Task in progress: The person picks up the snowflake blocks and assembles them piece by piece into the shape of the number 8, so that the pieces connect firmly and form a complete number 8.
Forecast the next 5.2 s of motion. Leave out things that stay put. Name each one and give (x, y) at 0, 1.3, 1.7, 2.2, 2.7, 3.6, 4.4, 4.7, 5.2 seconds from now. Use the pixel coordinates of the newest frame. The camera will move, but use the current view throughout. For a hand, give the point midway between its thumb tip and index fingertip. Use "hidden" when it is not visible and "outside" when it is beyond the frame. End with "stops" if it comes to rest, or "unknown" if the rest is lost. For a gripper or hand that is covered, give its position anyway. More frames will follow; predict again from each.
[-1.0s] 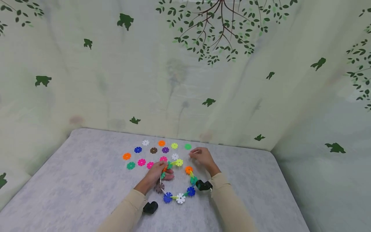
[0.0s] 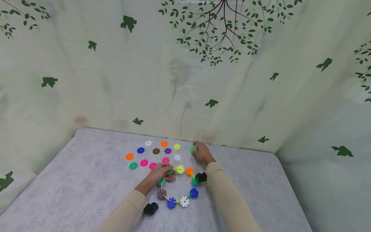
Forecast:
light green snowflake block: (192, 150) (181, 165) (180, 167) (178, 166) (176, 166) (178, 166) (178, 168) (180, 168) (191, 168)
right hand: (187, 148) (178, 166) (176, 167) (174, 168) (172, 167) (177, 167) (176, 169) (179, 170) (188, 171)

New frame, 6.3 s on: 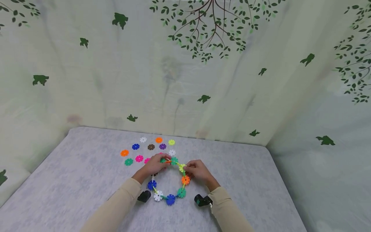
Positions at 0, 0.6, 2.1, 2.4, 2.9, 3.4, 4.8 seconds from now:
multicolored snowflake block ring: (169, 180) (168, 178) (155, 180) stops
light green snowflake block: (184, 174) (184, 173) (172, 174) (172, 175) (173, 176) stops
white snowflake block: (172, 153) (172, 153) (171, 154) (171, 156) (175, 161) (174, 162) (173, 166)
left hand: (166, 162) (165, 168) stops
right hand: (178, 169) (179, 169) (167, 154) (165, 155) (169, 159) (168, 159) (167, 162)

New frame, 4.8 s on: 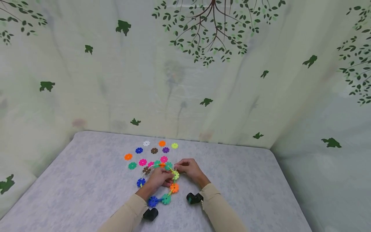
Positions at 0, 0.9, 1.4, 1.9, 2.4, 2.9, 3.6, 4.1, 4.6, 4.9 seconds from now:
multicolored snowflake block ring: (158, 183) (146, 184) (146, 184) (146, 183) (146, 183) (146, 183) (146, 183) (144, 185) (142, 188) (142, 188)
light green snowflake block: (175, 182) (163, 182) (163, 183) (162, 183) (162, 183) (162, 183) (163, 183) (160, 182) stops
white snowflake block: (176, 169) (165, 169) (166, 169) (165, 169) (165, 169) (165, 169) (165, 169) (161, 168) stops
left hand: (168, 174) (157, 175) (157, 175) (156, 174) (156, 175) (156, 175) (152, 171) (153, 163) stops
right hand: (170, 165) (161, 160) (165, 158) (163, 160) (161, 161) (160, 162) (162, 162) (158, 160) (157, 167) (160, 162)

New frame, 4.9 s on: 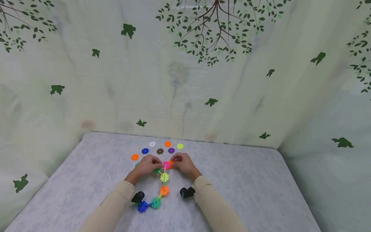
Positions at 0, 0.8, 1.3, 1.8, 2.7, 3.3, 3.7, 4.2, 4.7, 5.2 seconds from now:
multicolored snowflake block ring: (148, 188) (148, 188) (149, 188) (149, 188) (155, 191) (163, 192) (170, 192) stops
light green snowflake block: (164, 184) (165, 184) (165, 184) (165, 185) (171, 184) (177, 180) (181, 176) stops
white snowflake block: (165, 170) (166, 170) (166, 170) (166, 170) (168, 170) (172, 169) stops
orange snowflake block: (170, 164) (168, 159) (167, 159) (167, 160) (168, 160) (166, 160) (164, 161) stops
right hand: (165, 163) (163, 155) (161, 156) (162, 156) (164, 157) (168, 167) (168, 166) (168, 171) (172, 159) (175, 148)

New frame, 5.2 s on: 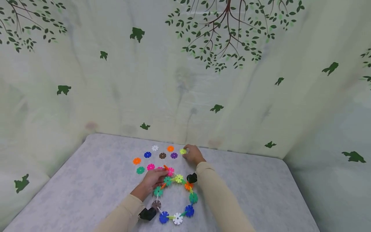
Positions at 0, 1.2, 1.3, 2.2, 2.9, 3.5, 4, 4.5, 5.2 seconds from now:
orange snowflake block: (166, 168) (171, 164) stops
yellow snowflake block: (183, 151) (176, 155) (174, 155) (168, 156) (169, 157) stops
left hand: (163, 171) (169, 165) (169, 165) (169, 165) stops
right hand: (178, 153) (171, 152) (170, 152) (164, 153) (164, 153) (164, 154) stops

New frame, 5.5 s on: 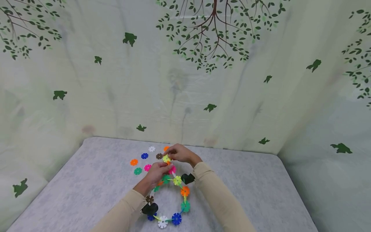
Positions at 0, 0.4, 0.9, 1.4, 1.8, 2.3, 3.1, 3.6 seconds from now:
multicolored snowflake block ring: (168, 200) (168, 201) (167, 201) (165, 201) (166, 202) (166, 200) (177, 200) (180, 201)
pink snowflake block: (172, 169) (172, 169) (172, 170) (171, 170) (171, 170) (171, 170) (164, 175) (168, 177)
orange snowflake block: (169, 163) (169, 163) (168, 163) (168, 163) (169, 163) (169, 162) (159, 173) (163, 175)
yellow snowflake block: (166, 159) (167, 157) (167, 157) (167, 158) (167, 158) (167, 157) (154, 169) (158, 171)
left hand: (168, 165) (168, 164) (167, 165) (166, 165) (166, 166) (166, 165) (151, 169) (152, 173)
right hand: (161, 156) (161, 155) (161, 155) (162, 156) (163, 157) (162, 155) (169, 159) (169, 157)

